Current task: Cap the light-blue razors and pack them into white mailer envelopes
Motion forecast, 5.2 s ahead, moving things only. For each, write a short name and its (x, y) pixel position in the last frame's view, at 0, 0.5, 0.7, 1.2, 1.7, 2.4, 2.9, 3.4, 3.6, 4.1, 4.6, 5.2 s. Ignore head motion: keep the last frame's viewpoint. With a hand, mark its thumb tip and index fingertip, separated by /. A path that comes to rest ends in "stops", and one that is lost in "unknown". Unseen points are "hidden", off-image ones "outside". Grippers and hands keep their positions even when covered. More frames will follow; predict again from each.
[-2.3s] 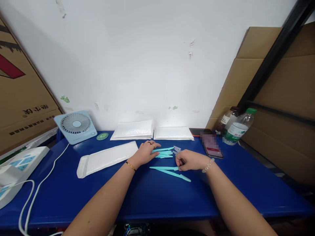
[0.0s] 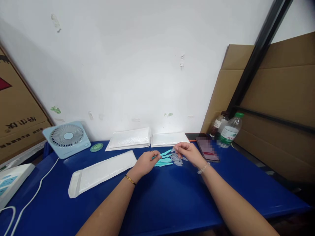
light-blue razor: (164, 154) (163, 154) (163, 154) (167, 170) (164, 179) stops
light-blue razor: hidden hidden hidden hidden hidden (162, 155) (162, 154) (163, 158) (162, 173) stops
clear plastic razor cap: hidden hidden hidden hidden hidden (174, 150) (171, 148) (169, 157) hidden hidden hidden hidden
left hand: (161, 155)/(159, 161) (161, 155)/(160, 161) (160, 156)/(159, 161) (167, 170)/(166, 173) (157, 161)/(159, 160) (159, 155)/(158, 157) (160, 155)/(158, 157) (163, 164)/(162, 166) (162, 167)/(161, 166) (156, 161)/(157, 163) (155, 155)/(156, 158) (156, 156)/(156, 158)
right hand: (175, 148)/(175, 149) (176, 148)/(175, 149) (175, 148)/(175, 149) (176, 156)/(176, 157) (181, 162)/(179, 162) (175, 147)/(177, 151) (174, 148)/(174, 148) (171, 159)/(170, 159) (176, 167)/(175, 165) (179, 165)/(178, 167) (178, 155)/(176, 156) (178, 155)/(176, 156)

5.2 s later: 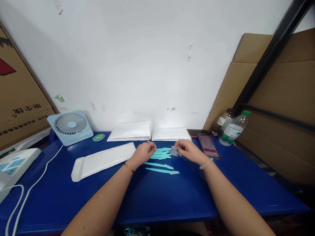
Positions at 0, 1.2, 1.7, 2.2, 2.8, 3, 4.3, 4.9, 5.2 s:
light-blue razor: (160, 150) (161, 162) (161, 162) (161, 162) (161, 162) (161, 162) (161, 162) (161, 162) hidden
light-blue razor: hidden hidden (158, 148) (159, 145) (160, 145) (161, 146) (161, 162) (161, 162) hidden
light-blue razor: hidden hidden hidden hidden hidden hidden (160, 152) (160, 155) (162, 161)
clear plastic razor cap: hidden hidden (173, 149) (174, 142) (174, 141) (172, 144) hidden hidden hidden
left hand: (155, 149)/(156, 151) (155, 153)/(154, 154) (154, 147)/(154, 150) (154, 146)/(153, 148) (156, 146)/(154, 148) (157, 147)/(155, 148) (154, 158)/(154, 159) (154, 154)/(153, 157) (158, 159)/(158, 162)
right hand: (178, 149)/(176, 150) (176, 158)/(175, 156) (177, 152)/(176, 153) (177, 142)/(177, 143) (176, 140)/(177, 144) (173, 142)/(174, 147) (175, 149)/(175, 149) (170, 157)/(168, 158) (169, 159)/(168, 161)

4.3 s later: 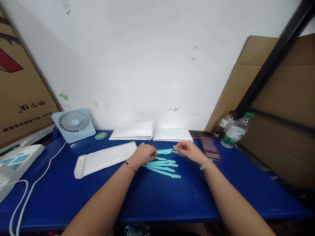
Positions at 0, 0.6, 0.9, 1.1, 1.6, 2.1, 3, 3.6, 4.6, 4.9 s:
light-blue razor: (161, 152) (162, 155) (164, 161) (160, 161) (160, 161) (160, 161) hidden hidden hidden hidden
left hand: (155, 157)/(155, 158) (156, 154)/(155, 157) (160, 159)/(159, 162) (157, 154)/(157, 153) (154, 154)/(154, 156) (152, 155)/(151, 156) (151, 156)/(151, 157) (155, 153)/(154, 152) (156, 157)/(154, 156) (155, 156)/(153, 157)
right hand: (177, 149)/(177, 150) (172, 157)/(169, 158) (171, 159)/(169, 161) (181, 149)/(180, 151) (182, 155)/(183, 156) (173, 154)/(174, 156) (171, 157)/(170, 158) (174, 153)/(171, 153) (175, 146)/(175, 146) (173, 148)/(175, 150)

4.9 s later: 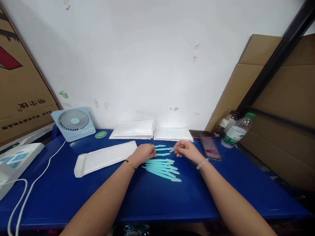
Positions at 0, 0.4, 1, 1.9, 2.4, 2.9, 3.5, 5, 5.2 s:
light-blue razor: (162, 149) (162, 149) (162, 149) (162, 151) (163, 152) (163, 156) (163, 156) hidden hidden
clear plastic razor cap: hidden hidden (180, 151) (171, 151) (173, 153) hidden hidden hidden hidden
clear plastic razor cap: hidden hidden (176, 147) hidden hidden (176, 147) (169, 151) hidden hidden
bunch of capped light-blue razors: hidden hidden hidden hidden hidden (162, 169) (162, 169) (164, 147) (168, 148)
left hand: (155, 155)/(153, 156) (156, 155)/(153, 156) (157, 152)/(156, 150) (155, 152)/(154, 153) (153, 152)/(152, 153) (153, 148)/(153, 146) (155, 150)/(155, 151) (166, 151)/(163, 134) (168, 135)/(168, 129)
right hand: (173, 147)/(175, 149) (172, 150)/(174, 151) (182, 149)/(180, 149) (174, 152)/(172, 154) (176, 152)/(175, 153) (178, 147)/(177, 147) (171, 151)/(171, 152) (167, 156)/(165, 152) (163, 155)/(161, 147)

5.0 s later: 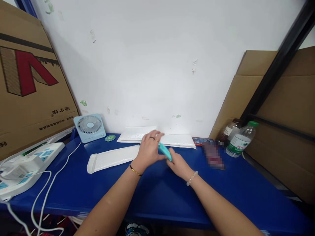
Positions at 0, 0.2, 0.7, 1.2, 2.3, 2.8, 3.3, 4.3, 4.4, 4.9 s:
white bubble mailer envelope: (116, 158) (116, 158) (113, 160) (135, 175) (147, 171) (149, 172) (147, 175) (147, 172) stops
bunch of capped light-blue razors: (165, 151) (168, 152) (167, 156) (179, 150) (176, 164) (182, 168) (176, 167) (173, 163) (173, 163) (173, 160)
left hand: (166, 154)/(164, 139) (167, 139)/(168, 134) (154, 154)/(146, 142) (144, 181)/(138, 186) (160, 177)/(162, 153) (167, 181)/(166, 156) (167, 183)/(166, 156) (167, 153)/(166, 156) stops
right hand: (168, 160)/(166, 156) (164, 158)/(163, 151) (161, 161)/(164, 166) (173, 153)/(174, 159) (182, 161)/(180, 161) (184, 165)/(179, 151) (187, 150)/(179, 150) (182, 159)/(181, 152) (180, 156)/(178, 151) (176, 156)/(175, 153)

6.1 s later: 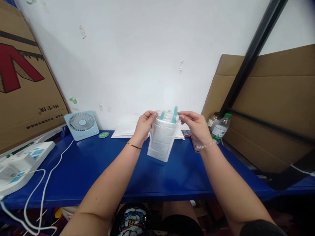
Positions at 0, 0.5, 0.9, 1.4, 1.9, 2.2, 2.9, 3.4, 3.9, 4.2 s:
white bubble mailer envelope: (163, 136) (162, 135) (163, 137) (163, 136) (154, 152) (167, 129) stops
white bubble mailer envelope: (126, 130) (126, 130) (126, 130) (126, 130) (126, 130) (126, 130) (118, 117) (132, 125) (141, 123) (133, 119)
left hand: (158, 114)/(157, 116) (158, 116)/(157, 119) (159, 116)/(158, 118) (162, 129)/(162, 125) (161, 141)/(166, 145) (144, 134)/(150, 137) (138, 133)/(141, 133) (137, 129)/(132, 127) (140, 117)/(134, 112) (133, 107)/(126, 100)
right hand: (179, 118)/(177, 115) (174, 118)/(172, 115) (169, 115)/(170, 114) (168, 119)/(169, 116) (170, 131)/(168, 131) (178, 125)/(178, 127) (150, 134)/(146, 131) (164, 158)/(162, 139) (157, 156)/(155, 145) (157, 157)/(155, 147)

